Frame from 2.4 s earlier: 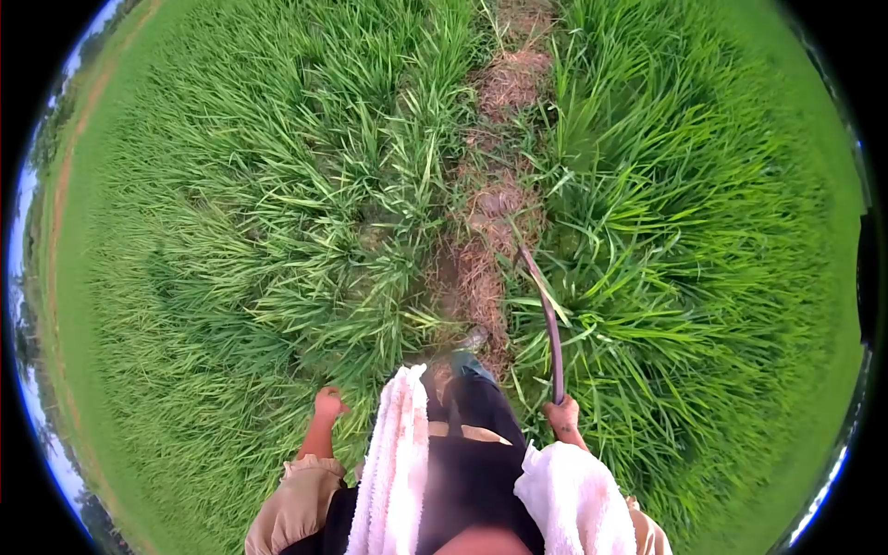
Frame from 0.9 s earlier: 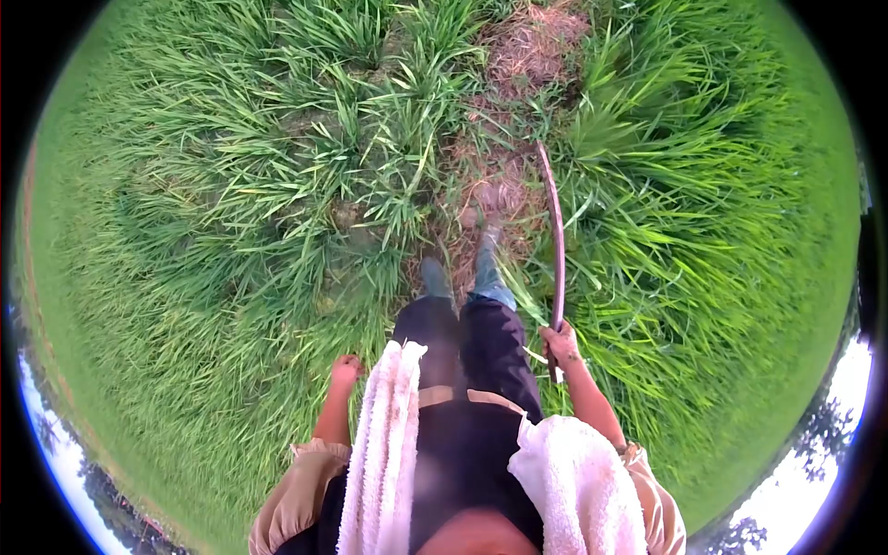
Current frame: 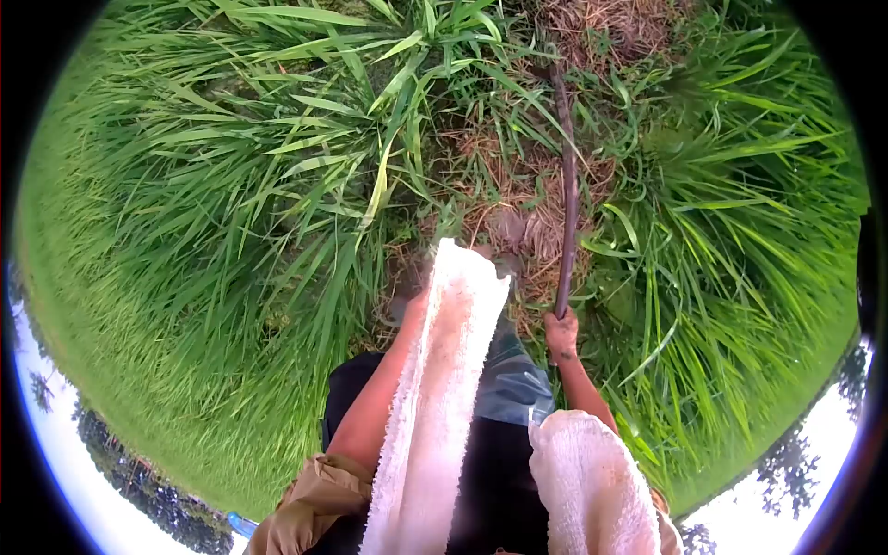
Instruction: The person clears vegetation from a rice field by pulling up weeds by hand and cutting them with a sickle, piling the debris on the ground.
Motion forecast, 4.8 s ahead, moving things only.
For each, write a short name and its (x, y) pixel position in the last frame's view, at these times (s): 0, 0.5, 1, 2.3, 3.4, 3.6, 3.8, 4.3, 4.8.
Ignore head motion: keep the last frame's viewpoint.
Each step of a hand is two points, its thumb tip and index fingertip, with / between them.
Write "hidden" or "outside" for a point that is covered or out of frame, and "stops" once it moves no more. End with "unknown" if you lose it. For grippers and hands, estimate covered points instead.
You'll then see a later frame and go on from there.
long-handled sickle: (570, 180) (562, 148) (553, 178) (537, 147) (577, 132) (523, 152) (545, 162) (515, 143) (547, 158)
left hand: (451, 297)/(454, 293) (456, 217)/(452, 202) (449, 231)/(446, 215) (435, 220)/(432, 210) (431, 222)/(428, 209) (432, 223)/(429, 210) (421, 222)/(417, 210) stops
right hand: (547, 313)/(554, 314) (545, 221)/(547, 226) (546, 273)/(548, 279) (536, 235)/(543, 241) (551, 229)/(554, 233) (530, 227)/(538, 227) (536, 247)/(543, 246) (517, 213)/(523, 217) (542, 253)/(549, 250)

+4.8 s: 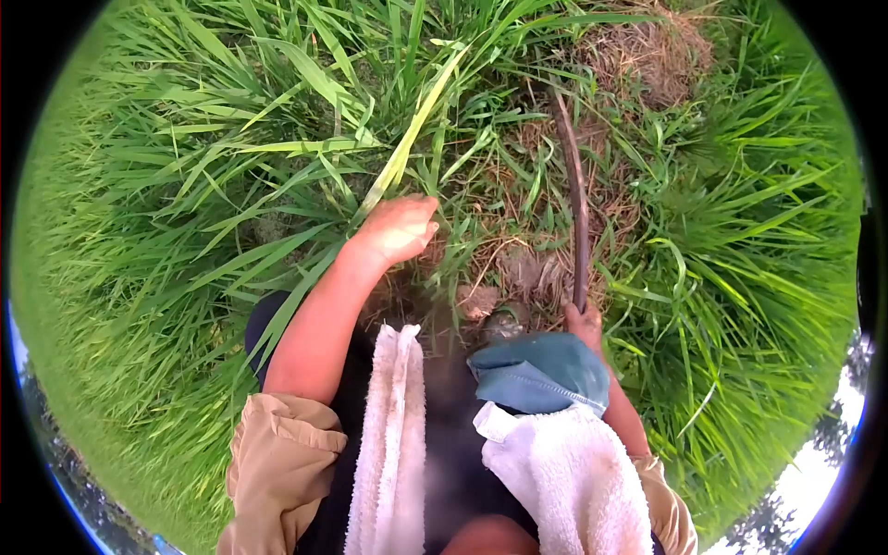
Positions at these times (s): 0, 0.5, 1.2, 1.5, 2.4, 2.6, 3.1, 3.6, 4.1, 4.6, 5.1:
long-handled sickle: (577, 191) (582, 175) (579, 154) (570, 179) (613, 98) (612, 100) (610, 105) (614, 105) (611, 107) (609, 136) (604, 136)
left hand: (432, 226)/(427, 211) (424, 221)/(420, 205) (429, 218)/(423, 204) (451, 175)/(451, 171) (501, 101)/(502, 102) (518, 86)/(512, 83) (534, 98)/(533, 95) (497, 123)/(476, 110) (510, 196)/(510, 179) (472, 207)/(471, 205) (422, 204)/(418, 196)
right hand: (563, 299)/(566, 299) (563, 285)/(567, 287) (560, 248)/(569, 248) (559, 285)/(565, 285) (588, 150)/(590, 163) (586, 153)/(586, 165) (585, 156)/(586, 167) (591, 150)/(591, 163) (584, 152)/(584, 167) (582, 185)/(583, 194) (576, 192)/(577, 198)

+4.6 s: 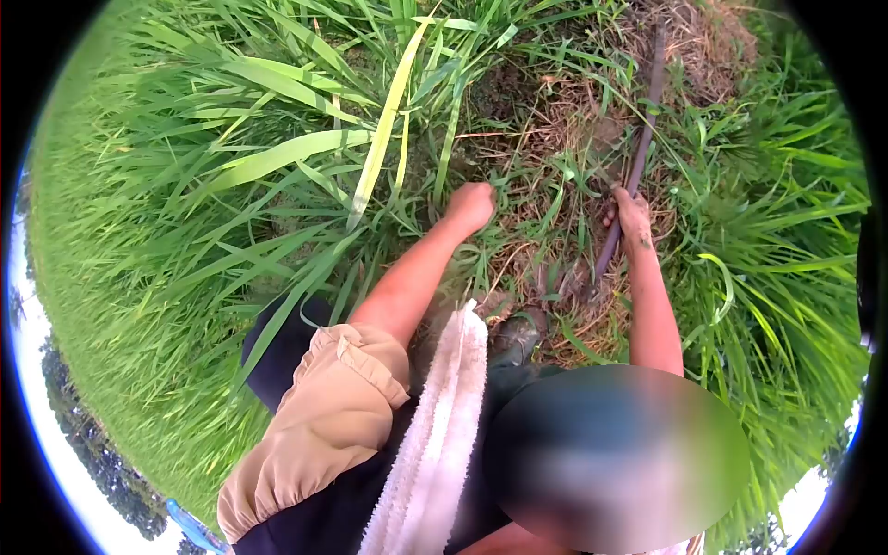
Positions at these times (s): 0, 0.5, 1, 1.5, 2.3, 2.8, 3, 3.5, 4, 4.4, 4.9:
long-handled sickle: (647, 132) (642, 132) (640, 131) (640, 132) (638, 131) (638, 132) (638, 140) (638, 136) (685, 129) (732, 139) (715, 125)
handful of green weeds: hidden hidden hidden hidden hidden (457, 201) (561, 224) (699, 307) hidden hidden hidden
left hand: (492, 203)/(492, 201) (439, 197)/(436, 187) (543, 279)/(542, 267) (490, 256)/(496, 246) (393, 190)/(381, 173) (452, 195)/(450, 196) (560, 226)/(556, 228) (712, 286)/(708, 293) (573, 211)/(567, 179) (551, 201)/(547, 170) (542, 197)/(537, 161)
right hand: (614, 186)/(615, 195) (607, 192)/(608, 199) (604, 192)/(608, 198) (604, 191)/(607, 199) (603, 190)/(605, 199) (604, 193)/(607, 198) (606, 195)/(613, 198) (617, 223)/(622, 225) (632, 203)/(636, 204) (672, 181)/(676, 189) (666, 166)/(663, 173)

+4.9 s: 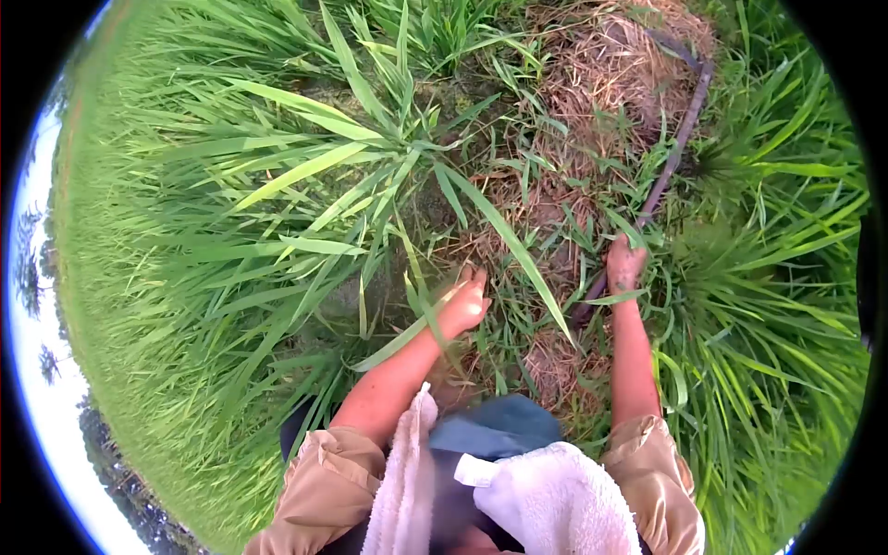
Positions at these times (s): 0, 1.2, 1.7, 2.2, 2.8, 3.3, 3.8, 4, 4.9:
long-handled sickle: (672, 164) (662, 164) (666, 167) (670, 167) (668, 163) (654, 114) (580, 147) (574, 157) (559, 157)
left hand: (486, 303)/(479, 267) (521, 105)/(521, 102) (577, 142)/(576, 140) (495, 96)/(495, 94) (626, 182)/(621, 168) (652, 162)/(641, 163) (597, 159)/(592, 169) (594, 168)/(589, 174) (571, 180)/(566, 187)
right hand: (621, 231)/(618, 239) (621, 246)/(611, 244) (611, 246)/(611, 251) (623, 251)/(615, 254) (623, 241)/(620, 238) (609, 248)/(626, 245) (549, 330)/(548, 325) (545, 335)/(544, 330) (536, 358)/(534, 351)

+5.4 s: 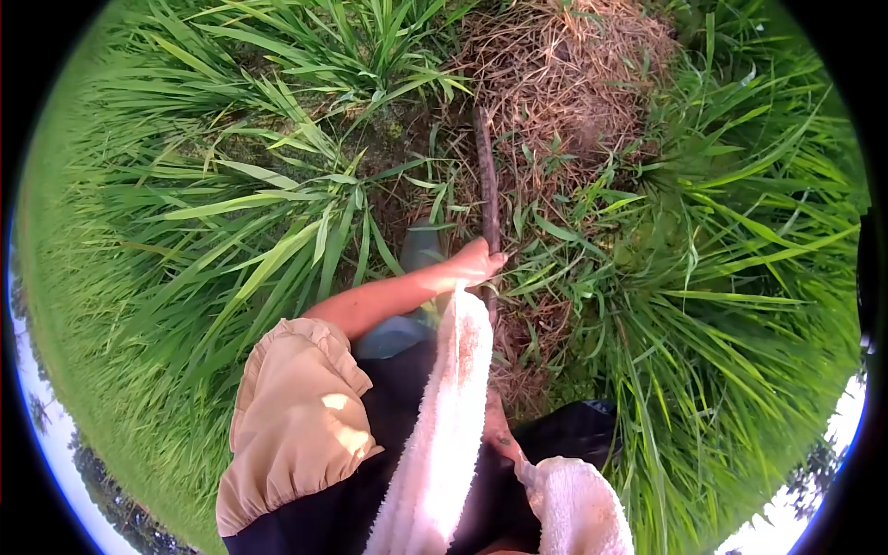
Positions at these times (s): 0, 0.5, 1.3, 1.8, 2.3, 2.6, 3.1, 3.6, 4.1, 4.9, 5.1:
long-handled sickle: (491, 229) (489, 226) (460, 158) (459, 144) (468, 165) (479, 212) (551, 96) (502, 91) (479, 114) (460, 137) (469, 149)
left hand: (506, 248)/(500, 246) (507, 250)/(501, 249) (472, 168)/(466, 177) (472, 156)/(466, 165) (481, 167)/(476, 179) (496, 230)/(492, 237) (547, 144)/(542, 143) (500, 141)/(498, 147) (477, 161)/(477, 169) (461, 172)/(459, 182) (475, 188)/(470, 192)
right hand: (471, 403)/(469, 396) (463, 384)/(467, 380) (432, 289)/(433, 290) (439, 282)/(445, 285) (455, 291)/(459, 290) (461, 355)/(468, 353) (483, 226)/(494, 222) (454, 217)/(463, 218) (430, 237)/(436, 240) (418, 247)/(420, 247) (432, 269)/(432, 271)

